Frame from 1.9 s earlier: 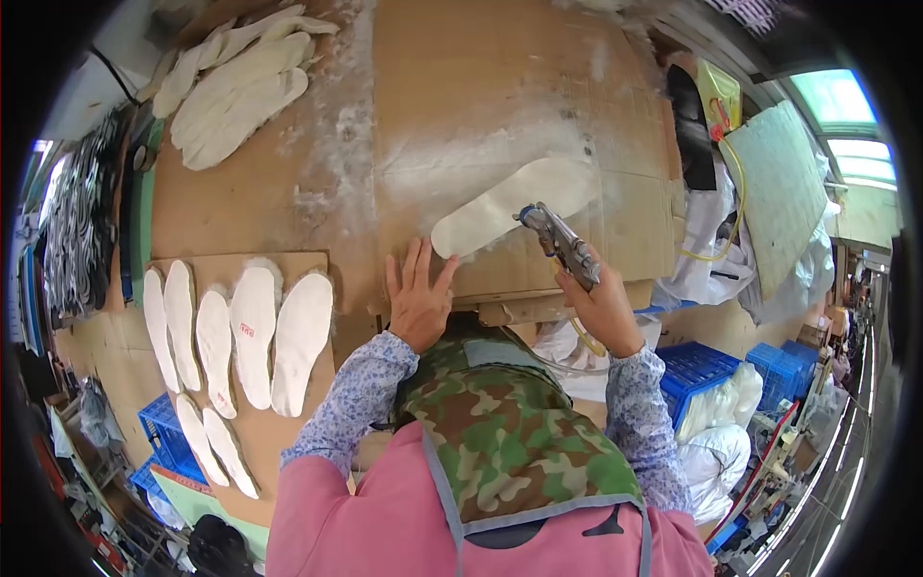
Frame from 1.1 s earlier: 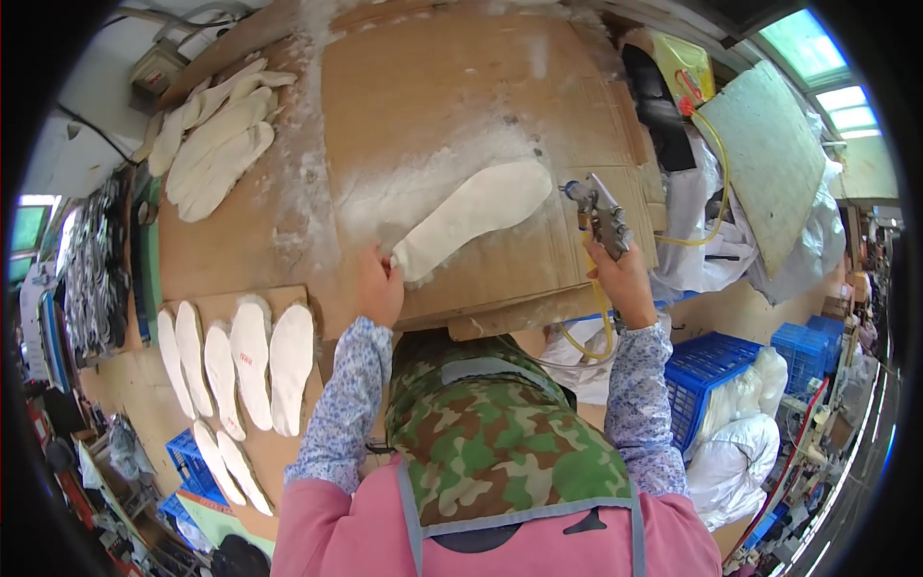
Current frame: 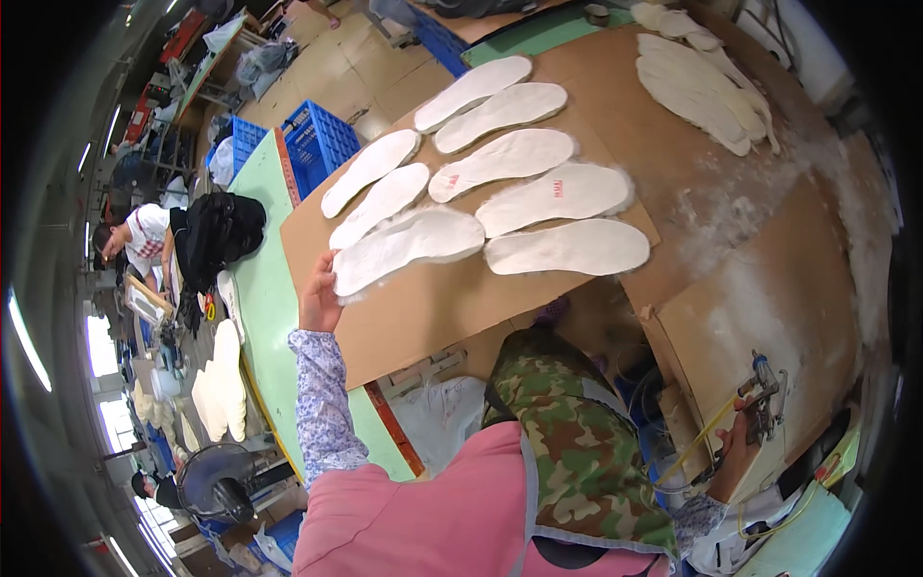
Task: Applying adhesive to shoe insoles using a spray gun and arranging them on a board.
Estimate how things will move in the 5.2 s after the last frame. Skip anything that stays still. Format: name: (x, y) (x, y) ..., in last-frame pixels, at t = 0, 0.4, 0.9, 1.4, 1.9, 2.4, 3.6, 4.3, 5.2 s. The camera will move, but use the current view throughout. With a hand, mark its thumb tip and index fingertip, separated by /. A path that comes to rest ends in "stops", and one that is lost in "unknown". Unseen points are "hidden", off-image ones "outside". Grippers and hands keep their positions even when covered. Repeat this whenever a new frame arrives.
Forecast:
metal spray gun: (761, 392) (750, 358) (755, 377) (759, 408) (768, 409) (762, 425) (744, 470) (746, 464) (767, 403)
white fleece insole: (408, 245) (403, 268) (375, 267) (382, 251) (410, 238) stops
white fleece insole: (704, 79) (704, 79) (704, 79) (704, 79) (704, 79) (694, 80) (832, 299) (740, 316) (742, 319)
left hand: (329, 279)/(339, 250) (337, 293)/(334, 278) (296, 279)/(290, 282) (408, 259)/(408, 255) (568, 164)/(575, 151) (733, 100)/(749, 98) (839, 244)/(854, 228) (751, 359)/(772, 355) (725, 340)/(748, 351)
right hand: (744, 414)/(749, 399) (732, 381)/(736, 368) (737, 398)/(741, 387) (740, 426)/(746, 414) (749, 419)/(754, 409) (743, 431)/(752, 422) (723, 474)/(732, 465) (725, 469)/(732, 460) (750, 412)/(752, 410)

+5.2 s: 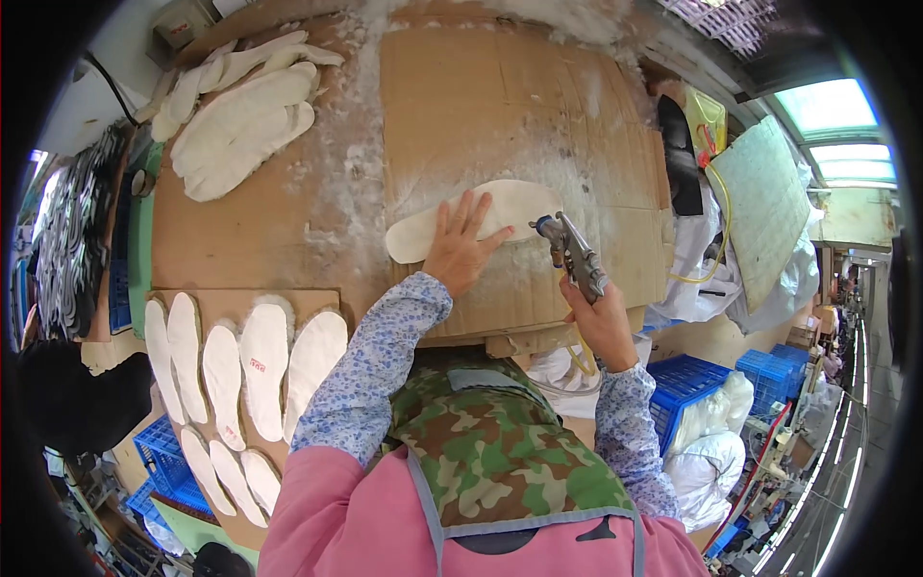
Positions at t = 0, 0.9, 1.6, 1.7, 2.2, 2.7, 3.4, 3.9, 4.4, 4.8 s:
metal spray gun: (574, 251) (568, 246) (512, 251) (502, 253) (465, 269) (497, 253) (563, 238) (604, 236) (589, 263) (634, 256)
white fleece insole: (473, 218) (473, 218) (473, 218) (473, 218) (473, 218) (473, 218) (473, 218) (475, 216) (481, 215) (458, 276)
left hand: (481, 250)/(509, 230) (430, 273)/(447, 245) (398, 287)/(408, 256) (399, 288)/(407, 257) (399, 290)/(407, 257) (399, 288)/(407, 258) (397, 275)/(403, 257) (391, 248)/(388, 221) (405, 231)/(413, 214) (385, 354)/(388, 303)
right hand: (566, 284)/(569, 272) (559, 280)/(562, 268) (512, 287)/(517, 274) (503, 289)/(508, 275) (472, 303)/(479, 282) (499, 287)/(503, 272) (553, 272)/(555, 260) (591, 265)/(593, 260) (585, 299)/(578, 287) (627, 292)/(622, 270)

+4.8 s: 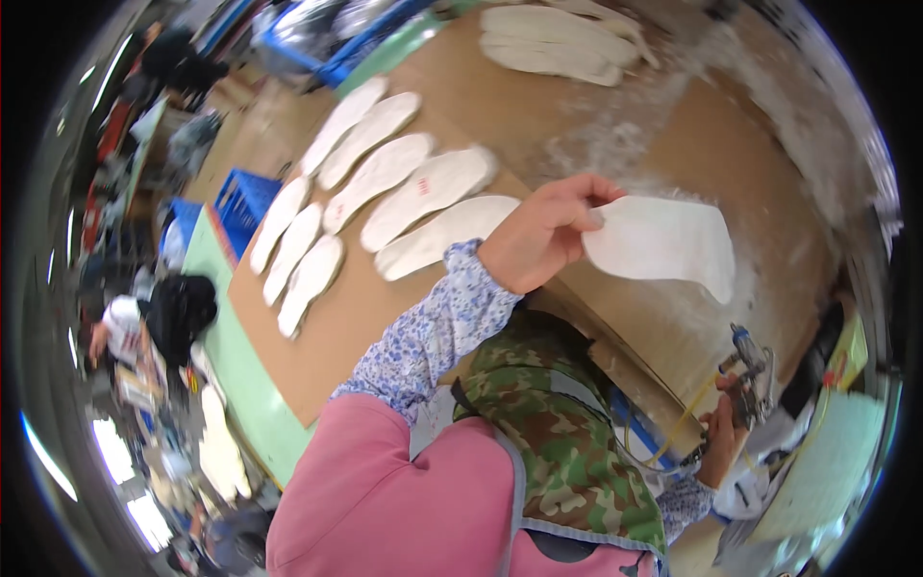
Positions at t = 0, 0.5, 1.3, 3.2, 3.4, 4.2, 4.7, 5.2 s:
metal spray gun: (751, 374) (699, 331) (691, 317) (710, 416) (715, 411) (736, 370) (740, 358) (746, 360)
white fleece insole: (663, 241) (331, 307) (341, 303) stops
white fleece insole: (560, 29) (560, 29) (560, 29) (560, 29) (658, 269) (670, 270) stops
left hand: (595, 221)/(622, 199) (293, 360)/(292, 338) (308, 294)/(292, 277) (586, 242)/(600, 218) (676, 280)/(706, 261) (667, 324)/(696, 310) stops
right hand: (726, 396)/(735, 379) (687, 359)/(689, 337) (677, 347)/(681, 329) (688, 431)/(695, 418) (690, 424)/(700, 409) (714, 387)/(719, 373) (718, 374)/(724, 370) (724, 375)/(729, 372)

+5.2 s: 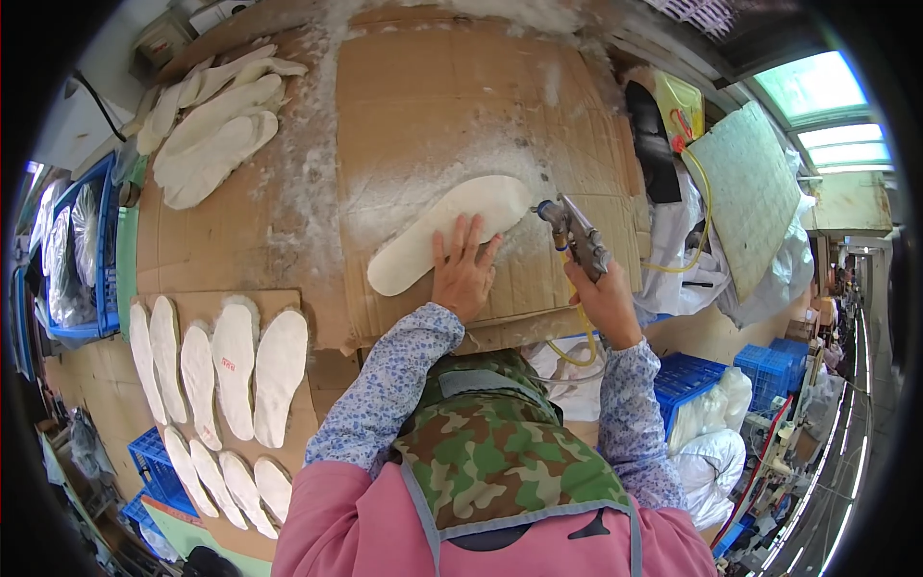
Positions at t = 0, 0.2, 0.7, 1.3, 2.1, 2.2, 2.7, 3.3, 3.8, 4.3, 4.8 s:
metal spray gun: (577, 234) (559, 235) (527, 243) (491, 266) (455, 299) (465, 293) (533, 243) (598, 247) (562, 236) (504, 273) (480, 318)
white fleece insole: (447, 228) (447, 228) (447, 228) (447, 228) (447, 228) (447, 228) (447, 228) (433, 231) (347, 381) outside (199, 573)
left hand: (488, 270)/(498, 237) (487, 275)/(495, 241) (470, 294)/(475, 256) unknown
right hand: (569, 266)/(572, 256) (553, 269)/(556, 258) (524, 276)/(528, 262) (496, 301)/(499, 285) (468, 329)/(470, 309) (476, 324)/(479, 304) (527, 277)/(531, 264) (589, 275)/(587, 262) (559, 266)/(554, 250) (513, 308)/(503, 295) (491, 352)/(483, 333)

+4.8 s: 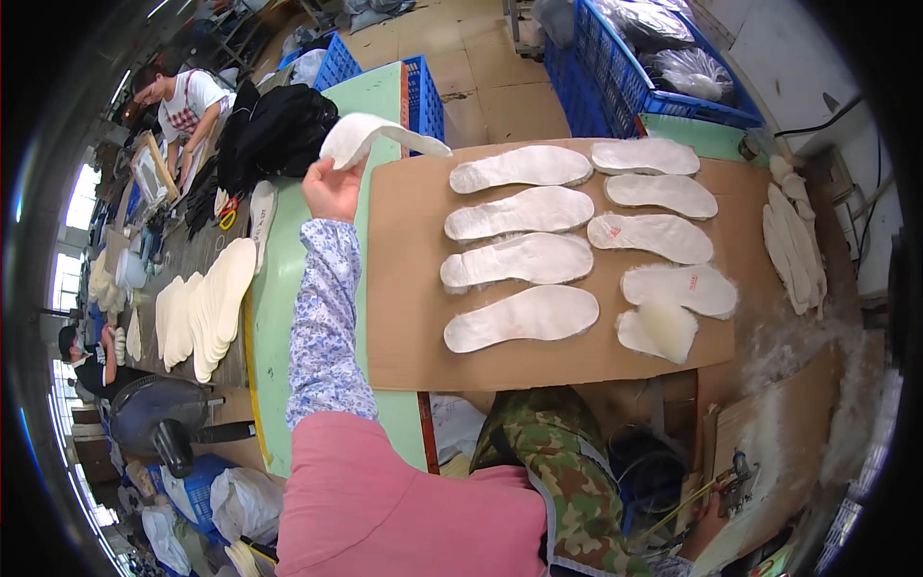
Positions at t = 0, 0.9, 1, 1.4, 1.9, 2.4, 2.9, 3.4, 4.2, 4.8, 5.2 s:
metal spray gun: (738, 482) (744, 485) (767, 490) (789, 509) (791, 497) (781, 489) (766, 509) (742, 537) (718, 545) (728, 529) (726, 531)
white fleece insole: (378, 133) (413, 177) stops
white fleece insole: hidden hidden hidden (795, 245) (795, 245) (795, 245) (778, 234) (830, 299) (730, 450) stops
left hand: (329, 163)/(341, 140) (519, 258)/(526, 246) (643, 335)/(648, 339) (737, 524)/(730, 534) (746, 515)/(740, 521) (786, 301)/(796, 298) (792, 289)/(795, 289) (849, 310)/(855, 311) (734, 405)/(747, 404) (723, 472)/(726, 479) (724, 464)/(730, 470)
right hand: (717, 494)/(720, 485) (728, 490)/(729, 482) (750, 494)/(750, 482) (777, 512)/(777, 498) (781, 500)/(780, 490) (773, 492)/(770, 486) (760, 508)/(755, 505) (735, 534)/(736, 527) (709, 547)/(710, 540) (720, 530)/(720, 526) (716, 532)/(715, 531)

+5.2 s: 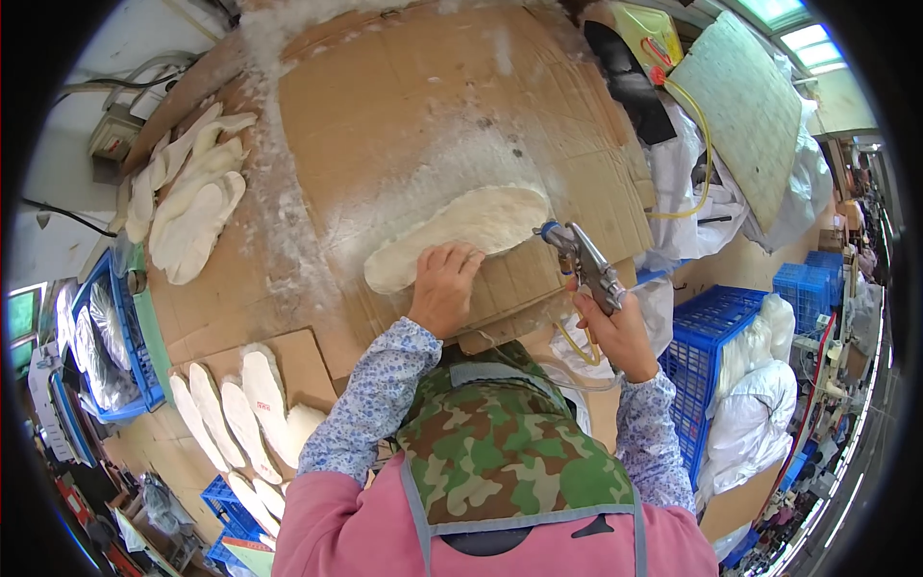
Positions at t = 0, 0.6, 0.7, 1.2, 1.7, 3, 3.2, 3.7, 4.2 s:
metal spray gun: (584, 261) (576, 254) (581, 253) (578, 255) (532, 261) (441, 300) (439, 299) (492, 271) (560, 245)
left hand: (465, 278)/(479, 255) (487, 264)/(516, 239) (487, 265)/(515, 239) (478, 273)/(505, 244) (437, 299)/(455, 263) (395, 324)/(396, 290) (394, 326)/(395, 292) (390, 326)/(392, 292) (384, 317)/(382, 291)
right hand: (578, 300)/(579, 288) (574, 285)/(581, 275) (578, 284)/(585, 274) (573, 289)/(579, 281) (533, 296)/(542, 286) (453, 332)/(456, 312) (451, 331)/(454, 312) (496, 304)/(501, 289) (551, 278)/(556, 269)

